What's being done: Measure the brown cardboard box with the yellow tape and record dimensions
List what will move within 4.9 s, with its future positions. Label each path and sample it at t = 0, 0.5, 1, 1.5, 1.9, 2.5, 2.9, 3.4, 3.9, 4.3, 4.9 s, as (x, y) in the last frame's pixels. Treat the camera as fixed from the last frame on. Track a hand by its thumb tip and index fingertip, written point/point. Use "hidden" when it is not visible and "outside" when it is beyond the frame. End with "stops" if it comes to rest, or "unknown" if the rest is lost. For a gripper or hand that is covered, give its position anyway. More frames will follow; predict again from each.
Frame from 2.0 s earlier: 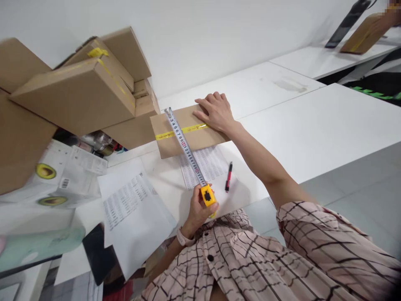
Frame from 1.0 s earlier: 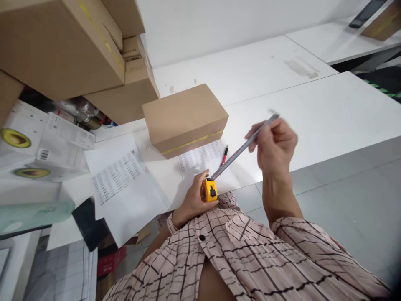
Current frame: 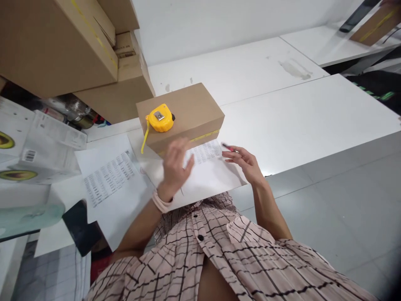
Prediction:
red and black pen: (229, 149) (225, 153) (227, 154) (225, 155) (224, 155) (226, 154) (226, 154) (226, 153) (226, 153) (231, 153) (217, 166)
left hand: (192, 154)/(192, 143) (221, 195)/(220, 172) (222, 194)/(220, 171) (222, 194)/(219, 172) (221, 194)/(219, 171) (222, 194)/(219, 172) (222, 195)/(220, 172) (222, 194)/(220, 171) (223, 194)/(220, 172) (222, 194)/(220, 172) (175, 130)/(159, 113)
right hand: (231, 155)/(228, 149) (215, 150)/(213, 156) (210, 153)/(218, 159) (210, 154)/(218, 160) (211, 154)/(218, 160) (212, 154)/(219, 159) (212, 154)/(219, 160) (212, 154)/(219, 159) (213, 153)/(220, 159) (217, 150)/(222, 156) (229, 157)/(222, 148)

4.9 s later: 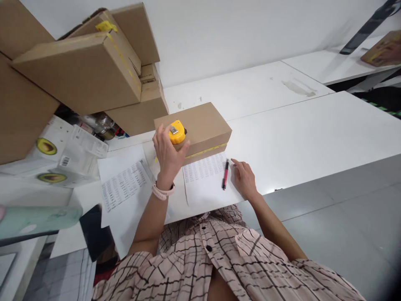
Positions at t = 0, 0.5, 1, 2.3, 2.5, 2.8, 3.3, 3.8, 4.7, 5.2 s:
brown cardboard box with yellow tape: (195, 132) (195, 132) (195, 132) (195, 132) (195, 132) (195, 132) (195, 132) (190, 128) (184, 129) (184, 130)
yellow tape measure: (177, 132) (202, 168) (128, 138) (214, 190) (206, 165) (212, 174) (167, 179) (151, 143) (213, 184) (209, 197)
left hand: (187, 142)/(175, 128) (209, 171)/(198, 149) (120, 127)/(122, 133) (214, 188)/(213, 176) (208, 162)/(213, 160) (211, 167)/(216, 166) (176, 183)/(162, 170) (153, 142)/(147, 134) (221, 188)/(212, 176) (218, 206)/(209, 186)
right hand: (237, 169)/(230, 160) (230, 154)/(219, 154) (231, 104)/(236, 105) (186, 105)/(188, 111) (183, 103)/(184, 110) (183, 113)/(186, 116) (237, 96)/(227, 107) (206, 94)/(207, 100) (198, 99)/(186, 99) (188, 108)/(191, 100)

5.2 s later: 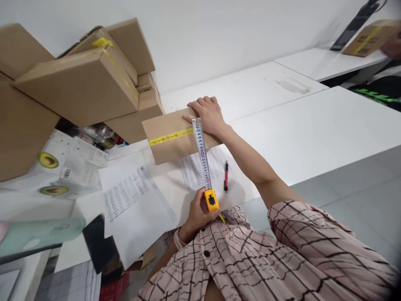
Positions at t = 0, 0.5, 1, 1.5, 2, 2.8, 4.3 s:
brown cardboard box with yellow tape: (182, 135) (184, 146) stops
yellow tape measure: (211, 201) (212, 202) (217, 207) (178, 168) (171, 140) stops
red and black pen: (226, 176) (226, 176) (226, 176) (226, 176) (239, 174) (241, 166) (233, 166)
left hand: (220, 209)/(210, 189) (219, 212)/(209, 191) (223, 217)/(206, 187) (193, 180)/(170, 163) (197, 167)/(192, 155) (233, 207)/(228, 184) (235, 207)/(229, 183)
right hand: (184, 114)/(187, 106) (202, 153)/(199, 147) (241, 167)/(234, 170) (228, 171)/(235, 173) (242, 171)/(235, 165) (223, 168)/(229, 171) (223, 169)/(231, 174)

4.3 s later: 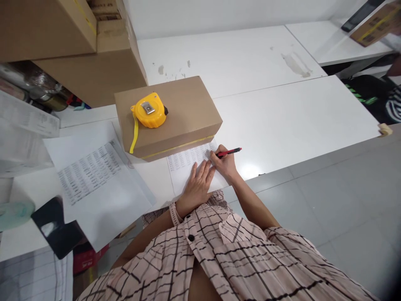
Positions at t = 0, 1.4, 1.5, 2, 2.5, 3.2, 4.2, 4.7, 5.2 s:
yellow tape measure: (150, 110) (150, 110) (150, 110) (150, 110) (150, 110) (154, 110) (70, 122) (97, 117) (143, 172)
red and black pen: (227, 152) (229, 151) (230, 151) (231, 151) (235, 162) hidden (229, 166) stops
right hand: (211, 152)/(218, 158) (212, 151)/(220, 158) (213, 151)/(221, 157) (213, 150)/(221, 157) (231, 157)/(226, 149) (232, 152)/(226, 146) (212, 83)/(216, 86) (199, 92)/(204, 99) (199, 63)/(201, 73)

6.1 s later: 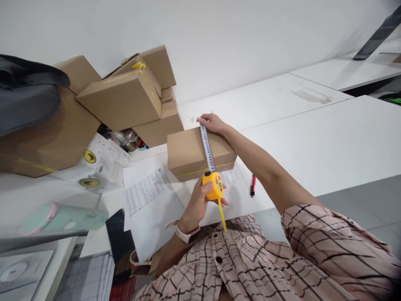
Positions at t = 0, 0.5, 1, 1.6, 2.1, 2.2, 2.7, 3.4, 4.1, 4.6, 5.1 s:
brown cardboard box with yellow tape: (199, 153) (200, 151) (205, 148) (204, 150) (203, 149) (203, 150) (203, 149) (206, 169) (216, 147) (219, 144) (219, 144)
yellow tape measure: (213, 186) (172, 179) (179, 175) (215, 209) (222, 217) (224, 218) (224, 218) (164, 201) (184, 176) (210, 215) (213, 192)
left hand: (212, 185)/(215, 178) (176, 178)/(167, 170) (188, 179)/(178, 163) (217, 213)/(218, 196) (226, 225)/(224, 201) (229, 227)/(226, 201) (231, 226)/(227, 201) (171, 202)/(158, 187) (193, 179)/(182, 168) (212, 225)/(215, 200) (218, 202)/(210, 176)
right hand: (199, 117)/(203, 124) (230, 142)/(228, 134) (227, 122)/(218, 124) (226, 128)/(211, 120) (224, 129)/(211, 123) (224, 129)/(211, 123) (222, 131)/(211, 124) (231, 164)/(235, 141) (237, 154)/(245, 142) (301, 154)/(289, 135) (248, 182)/(242, 178)

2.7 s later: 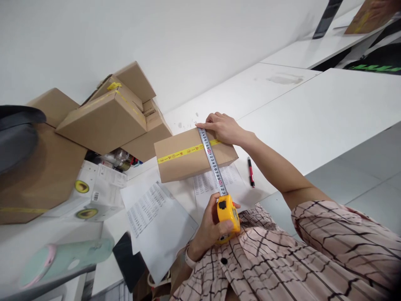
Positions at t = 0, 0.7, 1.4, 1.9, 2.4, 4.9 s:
brown cardboard box with yellow tape: (194, 153) (199, 172) (206, 148) (207, 145) (207, 145) (214, 146)
yellow tape measure: (227, 216) (166, 213) (182, 183) (216, 216) (212, 193) (188, 152)
red and black pen: (251, 171) (251, 171) (251, 171) (251, 171) (251, 171) (253, 161)
left hand: (234, 223)/(227, 199) (172, 214)/(157, 201) (191, 184)/(178, 175) (219, 225)/(216, 200) (218, 202)/(205, 178) unknown
right hand: (207, 131)/(195, 126) (221, 161)/(221, 139) (228, 149)/(232, 137) (280, 139)/(267, 122) (243, 175)/(236, 172) (246, 156)/(250, 154)

